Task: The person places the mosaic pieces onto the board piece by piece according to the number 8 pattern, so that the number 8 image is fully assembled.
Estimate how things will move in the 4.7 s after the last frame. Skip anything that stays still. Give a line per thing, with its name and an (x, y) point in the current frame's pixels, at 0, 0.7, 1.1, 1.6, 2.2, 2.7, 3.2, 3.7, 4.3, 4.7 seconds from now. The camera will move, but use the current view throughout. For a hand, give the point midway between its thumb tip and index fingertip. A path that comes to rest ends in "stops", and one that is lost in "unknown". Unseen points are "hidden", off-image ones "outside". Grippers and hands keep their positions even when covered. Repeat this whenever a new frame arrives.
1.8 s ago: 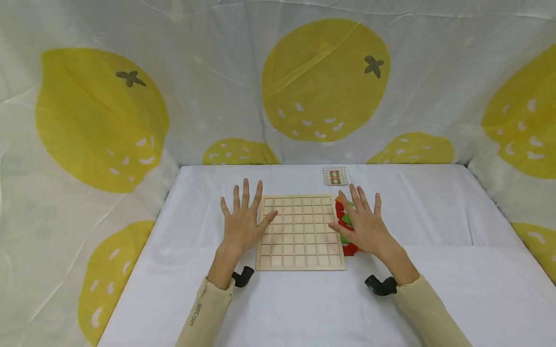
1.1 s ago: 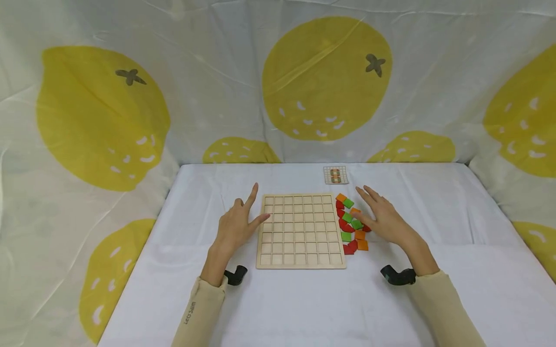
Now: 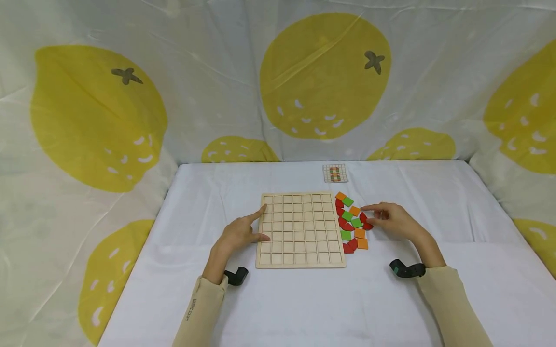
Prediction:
red quarter-circle tile: (363, 218) (364, 218) (365, 216) (365, 215) (363, 215) (365, 211) (342, 206) (312, 206) stops
right hand: (360, 216) (362, 218) (362, 218) (361, 218) (361, 217) (361, 214) (337, 208) (308, 209) (305, 208) (303, 207)

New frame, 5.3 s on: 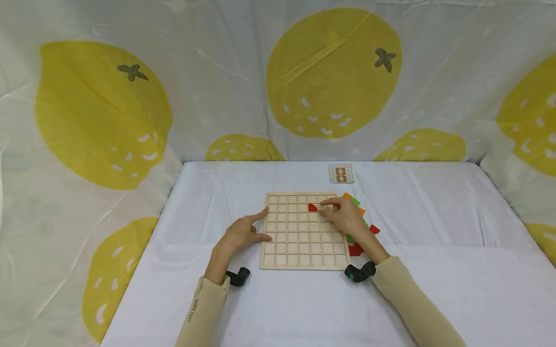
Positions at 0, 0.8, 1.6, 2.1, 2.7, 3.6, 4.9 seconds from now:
orange square tile: (362, 212) (359, 211) (359, 213) (359, 212) (361, 210) (361, 209) (308, 208)
right hand: (314, 209) (353, 212) (358, 212) (357, 214) (360, 211) (359, 211) (303, 209)

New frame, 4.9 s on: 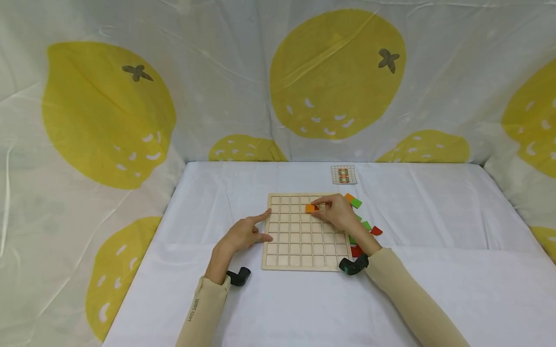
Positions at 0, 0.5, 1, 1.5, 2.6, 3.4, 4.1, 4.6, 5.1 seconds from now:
right hand: (305, 209) (303, 207) (300, 207) (319, 210) (365, 224) (363, 228) (364, 224) stops

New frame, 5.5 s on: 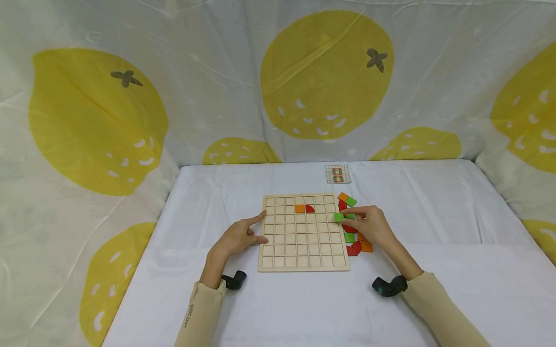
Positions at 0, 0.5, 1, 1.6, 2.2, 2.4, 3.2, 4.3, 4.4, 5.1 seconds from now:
green square tile: (338, 217) (317, 218) (313, 217) stops
right hand: (336, 219) (314, 220) (308, 217) (307, 218) (318, 215) (330, 216) (345, 224) stops

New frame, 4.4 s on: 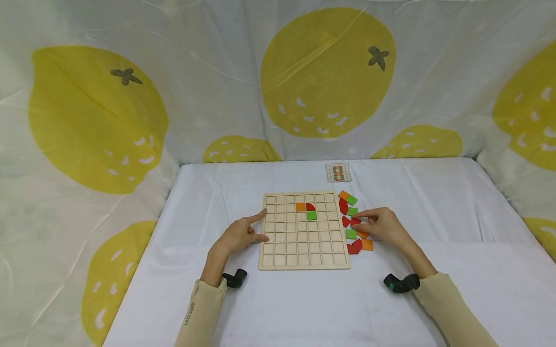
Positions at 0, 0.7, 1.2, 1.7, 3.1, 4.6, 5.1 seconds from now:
red quarter-circle tile: (355, 222) (356, 222) (358, 224) (358, 225) (346, 227) (311, 225) (312, 225)
right hand: (349, 224) (349, 226) (352, 225) (354, 228) (342, 230) (307, 226) (309, 224)

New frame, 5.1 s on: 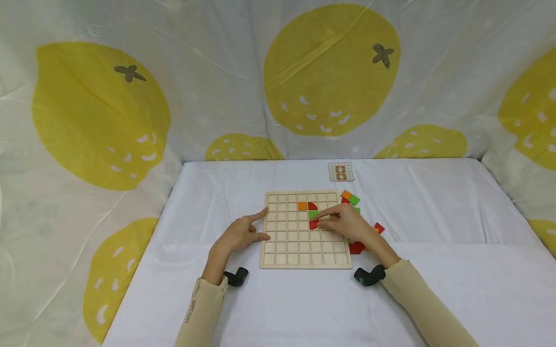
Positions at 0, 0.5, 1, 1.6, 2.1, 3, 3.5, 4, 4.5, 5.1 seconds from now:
orange square tile: (372, 232) (372, 232) (372, 232) (372, 232) (372, 232) (369, 230) (371, 229) (368, 223) (339, 224) (312, 226)
right hand: (311, 223) (343, 208) (348, 211) (359, 218) (368, 236) (369, 232) (370, 231) (366, 224) (337, 226) (308, 227)

